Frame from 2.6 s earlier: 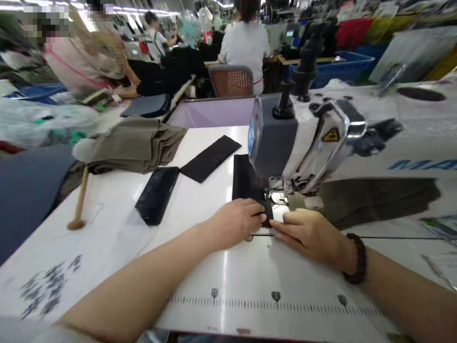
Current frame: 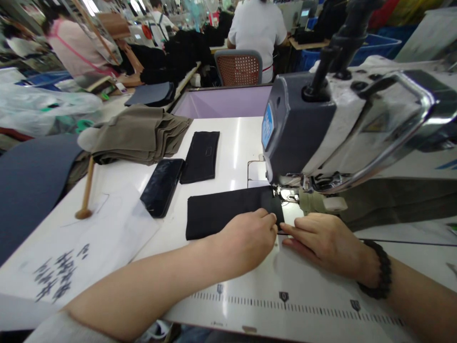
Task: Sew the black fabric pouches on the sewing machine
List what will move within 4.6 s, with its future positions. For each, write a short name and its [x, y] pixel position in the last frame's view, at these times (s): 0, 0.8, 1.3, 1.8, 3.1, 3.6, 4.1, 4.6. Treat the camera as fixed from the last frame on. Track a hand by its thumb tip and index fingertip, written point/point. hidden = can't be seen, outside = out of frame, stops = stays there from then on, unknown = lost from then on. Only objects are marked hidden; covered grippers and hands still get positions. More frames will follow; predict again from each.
black fabric pouch: [233, 211] [233, 184] [232, 180] hidden [258, 189] [258, 188] [258, 189] [256, 180]
left hand: [269, 237]/[270, 236] [266, 205]/[272, 199] [265, 205]/[271, 195] unknown
right hand: [287, 240]/[282, 231] [282, 221]/[277, 205] [282, 221]/[277, 204] [285, 221]/[279, 207] [285, 220]/[278, 210] [285, 219]/[278, 209] [287, 230]/[280, 224] [284, 227]/[278, 215]

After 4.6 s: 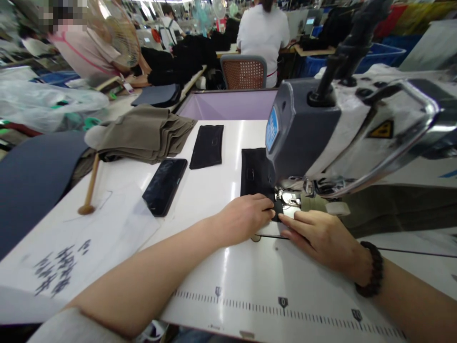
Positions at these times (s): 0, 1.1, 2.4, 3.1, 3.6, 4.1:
black fabric pouch: [258, 182] [255, 165] [234, 212] [235, 189] [236, 184] [249, 147]
left hand: [272, 220]/[270, 219] [272, 203]/[272, 198] [268, 243]/[268, 243] [266, 214]/[271, 207] [267, 207]/[274, 200] [247, 187]/[253, 171]
right hand: [285, 231]/[279, 219] [282, 222]/[276, 207] [286, 243]/[283, 235] [284, 226]/[279, 212] stops

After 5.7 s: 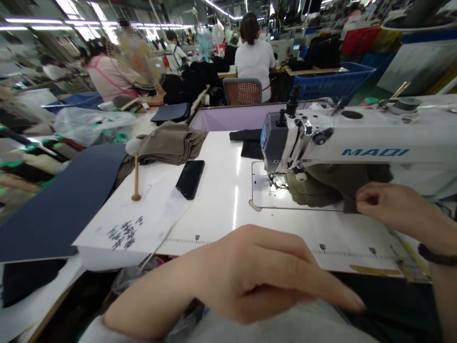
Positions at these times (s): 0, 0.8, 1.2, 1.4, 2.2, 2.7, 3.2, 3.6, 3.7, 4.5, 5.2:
black pouch fabric with olive reverse side: [348, 184] [269, 233] [260, 221] [258, 217] [252, 211] [252, 211] [252, 211] [252, 211] stops
left hand: [285, 272]/[302, 261] [226, 237]/[231, 240] [220, 219]/[223, 225] [221, 218]/[222, 225] [221, 221]/[227, 213] [222, 218]/[227, 210] [223, 219]/[227, 210] [222, 219]/[227, 210] [222, 219]/[227, 210] [223, 215]/[227, 210] [224, 214]/[227, 210]
right hand: [361, 205]/[361, 209] [319, 292]/[298, 249] [312, 229]/[294, 224] [298, 230]/[304, 202] [286, 222]/[281, 211] [283, 225]/[282, 210] [281, 223]/[282, 211] [282, 226]/[284, 212] [282, 223]/[283, 212] [283, 215]/[280, 209] [284, 214]/[280, 209]

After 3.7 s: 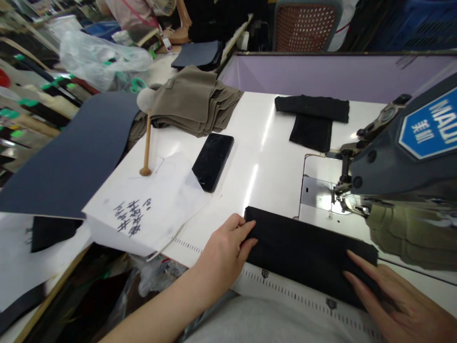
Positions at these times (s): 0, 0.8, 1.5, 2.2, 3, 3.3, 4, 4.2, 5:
black pouch fabric with olive reverse side: [308, 253] [301, 250] [300, 249] [305, 253] [298, 248] [299, 249] [298, 250] [303, 252] [319, 184]
left hand: [251, 237]/[258, 224] [254, 235]/[258, 223] [256, 235]/[259, 224] [255, 231]/[258, 226] [313, 260]/[311, 237] [310, 263]/[310, 236] [262, 254]/[257, 216] [275, 264]/[283, 242] [331, 218]/[325, 195]
right hand: [356, 286]/[353, 257] [358, 269]/[347, 251] [358, 265]/[345, 248] [358, 267]/[349, 249] [316, 268]/[315, 240] [315, 270]/[313, 240] [314, 270]/[313, 241] [321, 273]/[322, 241] [353, 240]/[337, 223]

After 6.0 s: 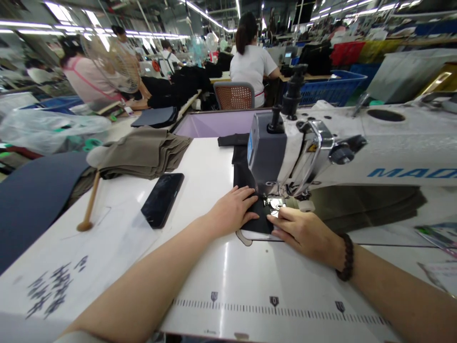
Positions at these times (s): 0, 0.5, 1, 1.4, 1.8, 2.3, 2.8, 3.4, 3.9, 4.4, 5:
black pouch fabric with olive reverse side: [250, 192] [249, 194] [249, 190] [247, 180] [245, 174] [244, 175] [227, 192] [226, 223] [227, 218] [227, 203] [227, 192]
left hand: [259, 216]/[258, 199] [261, 228]/[261, 226] [261, 227]/[263, 224] [261, 216]/[262, 216] [260, 209]/[261, 208] [260, 209]/[261, 207] [264, 220]/[259, 214] [261, 244]/[257, 248] [258, 241]/[260, 242] [255, 226]/[260, 223] [258, 214]/[262, 211]
right hand: [275, 229]/[268, 220] [275, 240]/[272, 234] [274, 233]/[270, 227] [272, 226]/[268, 217] [272, 222]/[267, 213] [272, 222]/[267, 213] [272, 223]/[268, 213] [273, 246]/[276, 244] [273, 242]/[276, 241] [272, 230]/[269, 219] [272, 228]/[269, 217]

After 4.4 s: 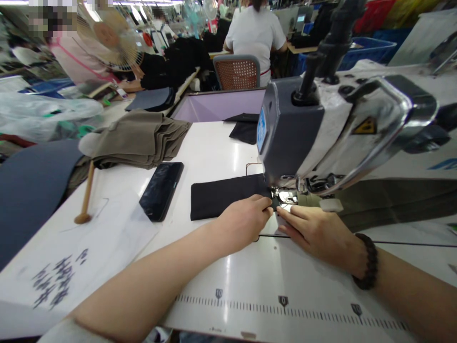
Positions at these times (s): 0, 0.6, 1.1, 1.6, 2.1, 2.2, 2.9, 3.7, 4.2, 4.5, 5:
black pouch fabric with olive reverse side: [231, 195] [231, 184] [230, 182] [224, 180] [257, 213] [257, 205] [256, 190] [257, 187] [256, 185] [253, 176] [253, 168]
left hand: [262, 221]/[268, 217] [266, 208]/[269, 204] [260, 201]/[265, 193] [206, 175]/[213, 136] [269, 237]/[268, 217] [274, 230]/[270, 208] [272, 212]/[270, 195] [271, 211]/[270, 199] [274, 224]/[270, 223] [273, 215]/[270, 214] [269, 206]/[270, 203]
right hand: [282, 226]/[278, 213] [281, 223]/[277, 211] [281, 223]/[278, 211] [285, 225]/[279, 215] [287, 231]/[280, 222] [288, 232]/[282, 225] [284, 224]/[277, 215] [284, 225]/[277, 214] [284, 235]/[281, 230] [282, 226]/[276, 213] [281, 224]/[275, 210]

